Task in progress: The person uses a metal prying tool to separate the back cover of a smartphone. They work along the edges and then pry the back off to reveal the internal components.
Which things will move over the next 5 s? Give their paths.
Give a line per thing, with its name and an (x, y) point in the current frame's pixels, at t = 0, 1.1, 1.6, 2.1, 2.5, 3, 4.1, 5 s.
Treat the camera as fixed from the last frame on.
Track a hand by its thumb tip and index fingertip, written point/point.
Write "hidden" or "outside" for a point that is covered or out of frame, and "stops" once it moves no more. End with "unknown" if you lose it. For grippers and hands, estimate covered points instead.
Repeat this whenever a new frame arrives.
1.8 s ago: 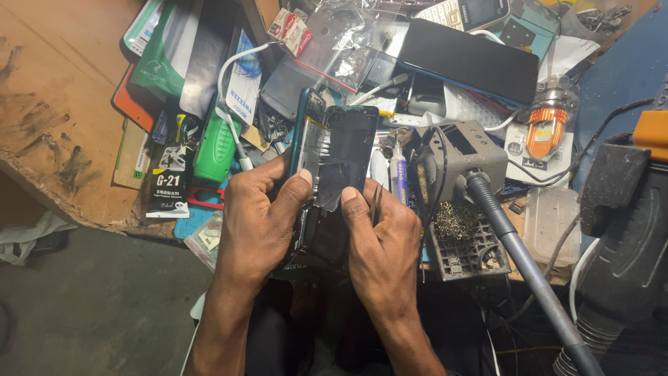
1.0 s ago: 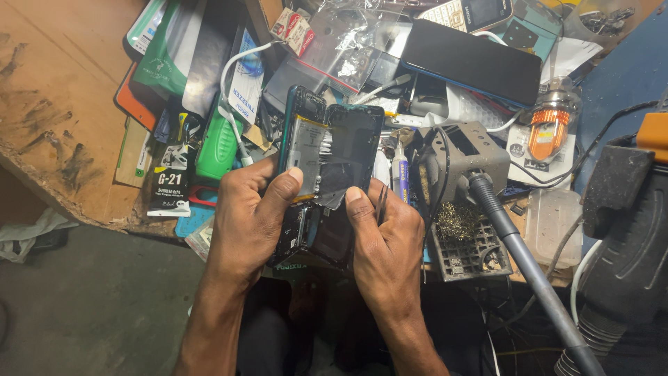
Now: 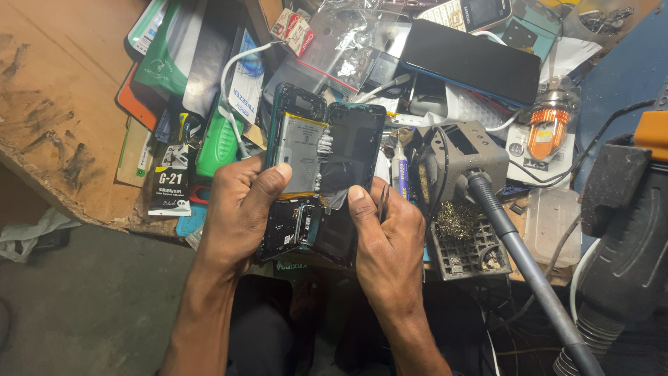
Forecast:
smartphone body with exposed battery: (293, 172) (287, 169) (293, 172) (310, 200) (292, 208) (285, 208) (277, 214) (274, 224)
dark phone back cover: (347, 183) (350, 181) (345, 181) (346, 225) (351, 230) (358, 232) (355, 240) (348, 245)
metal tweezers: (383, 204) (388, 202) (372, 212) (388, 211) (400, 210) (406, 209) (410, 213) (414, 212)
left hand: (285, 165)/(308, 169) (265, 161)/(296, 160) (293, 165)/(293, 133) (318, 192)/(319, 160) (305, 188)/(311, 159) (297, 188)/(304, 166) (276, 190)/(292, 167) (266, 198)/(291, 170)
right hand: (355, 185)/(338, 183) (357, 186)/(336, 185) (344, 195)/(346, 197) (354, 190)/(351, 193) (358, 189)/(348, 206) (360, 189)/(350, 208) (354, 197)/(346, 215) (360, 206)/(347, 205)

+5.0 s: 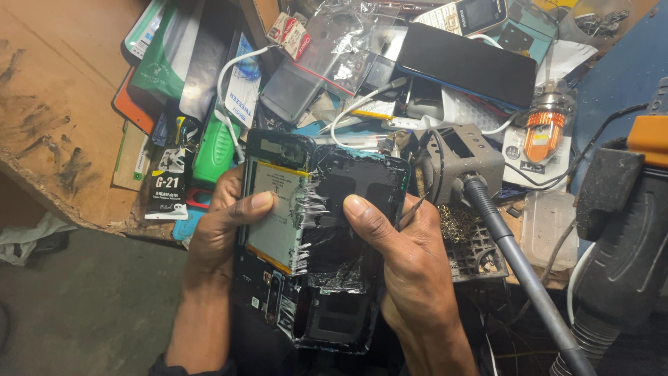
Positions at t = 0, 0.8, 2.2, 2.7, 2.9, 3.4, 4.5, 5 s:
smartphone body with exposed battery: (272, 225) (282, 234) (287, 218) (285, 217) (268, 205) (269, 198) (251, 191) (241, 187)
dark phone back cover: (345, 247) (336, 256) (373, 238) (378, 236) (378, 222) (389, 214) (418, 211) (436, 211)
metal tweezers: (411, 213) (402, 206) (434, 210) (435, 213) (441, 218) (452, 225) (497, 238) (522, 257)
left hand: (265, 199)/(289, 171) (276, 201)/(298, 169) (287, 182)/(299, 159) (285, 178)/(294, 157) (260, 173)/(273, 151) (259, 161)/(266, 144) (235, 156)/(254, 141) (218, 147)/(235, 131)
right hand: (358, 207)/(345, 206) (353, 202)/(327, 186) (378, 193)/(367, 199) (377, 187)/(371, 208) (387, 190)/(385, 186) (396, 185)/(394, 200) (435, 214)/(450, 188) (456, 208)/(468, 196)

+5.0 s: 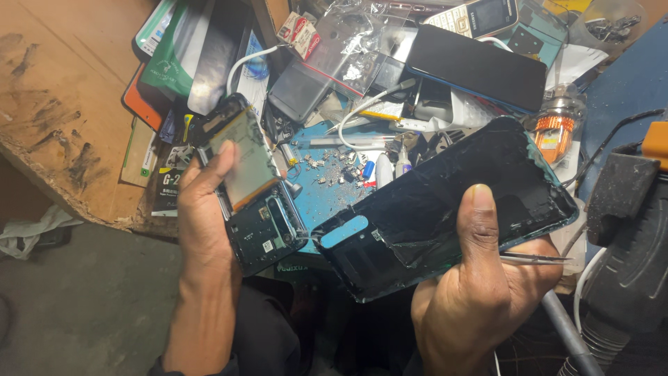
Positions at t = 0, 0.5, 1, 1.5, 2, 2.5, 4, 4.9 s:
smartphone body with exposed battery: (248, 185) (220, 175) (237, 178) (300, 184) (305, 179) (307, 179) (324, 178) (324, 178)
dark phone back cover: (444, 212) (459, 208) (419, 216) (383, 252) (380, 252) (368, 254) (263, 182) (299, 211)
metal tweezers: (530, 259) (545, 274) (479, 243) (456, 235) (436, 228) hidden hidden (371, 183)
left hand: (227, 145)/(244, 130) (183, 143)/(198, 133) (210, 146)/(203, 128) (301, 156)/(283, 129) (313, 149)/(256, 101) (318, 156)/(268, 108) (219, 154)/(218, 129) (267, 169)/(265, 148)
right hand: (463, 209)/(475, 197) (502, 204)/(567, 200) (429, 193)/(428, 194) (391, 202)/(388, 230) (383, 204)/(380, 233) (372, 206)/(367, 221) (355, 203)/(371, 172) (372, 209)/(365, 175)

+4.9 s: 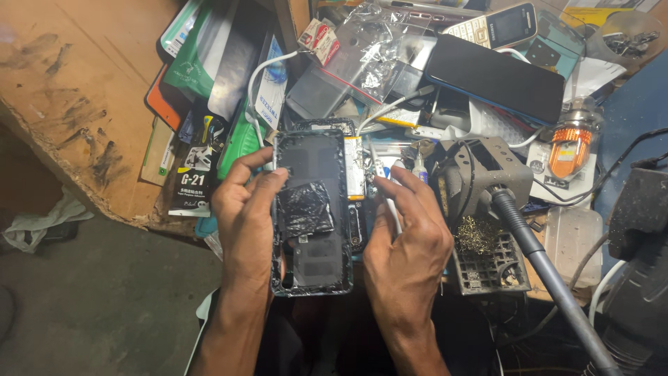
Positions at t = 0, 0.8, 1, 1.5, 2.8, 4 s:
dark phone back cover: (311, 213) (315, 210) (323, 210) (339, 213) (352, 214) (274, 193)
metal tweezers: (385, 188) (370, 182) hidden hidden hidden hidden
green glue remover tool with metal rod: (242, 141) (242, 141) (242, 141) (242, 141) (232, 131) (384, 198)
left hand: (282, 170)/(280, 150) (280, 169)/(278, 148) (294, 171)/(288, 145) (265, 175)/(222, 133) (220, 168)/(204, 137) (237, 159)/(277, 141)
right hand: (385, 214)/(379, 180) (386, 200)/(386, 175) (348, 201)/(354, 176) (365, 205)/(367, 175) (383, 200)/(364, 190) (364, 214)/(372, 225)

